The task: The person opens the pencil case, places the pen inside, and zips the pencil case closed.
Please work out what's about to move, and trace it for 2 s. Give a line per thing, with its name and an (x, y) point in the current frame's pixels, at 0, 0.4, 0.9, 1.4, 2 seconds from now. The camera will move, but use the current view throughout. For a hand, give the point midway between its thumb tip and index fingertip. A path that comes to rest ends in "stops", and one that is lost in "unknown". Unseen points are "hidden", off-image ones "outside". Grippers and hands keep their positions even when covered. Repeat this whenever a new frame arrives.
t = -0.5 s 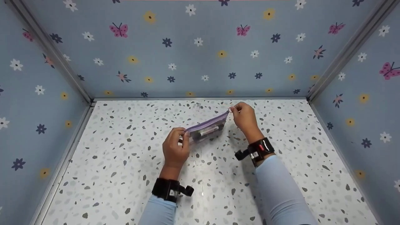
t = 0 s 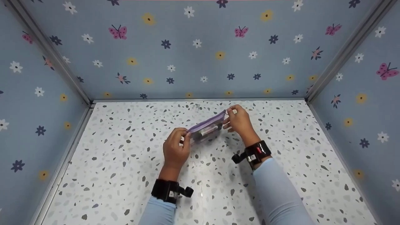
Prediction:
left hand: (184, 131) (191, 132) (207, 139) (214, 151) (211, 147)
right hand: (223, 107) (217, 110) (214, 115) (209, 130) (213, 129)

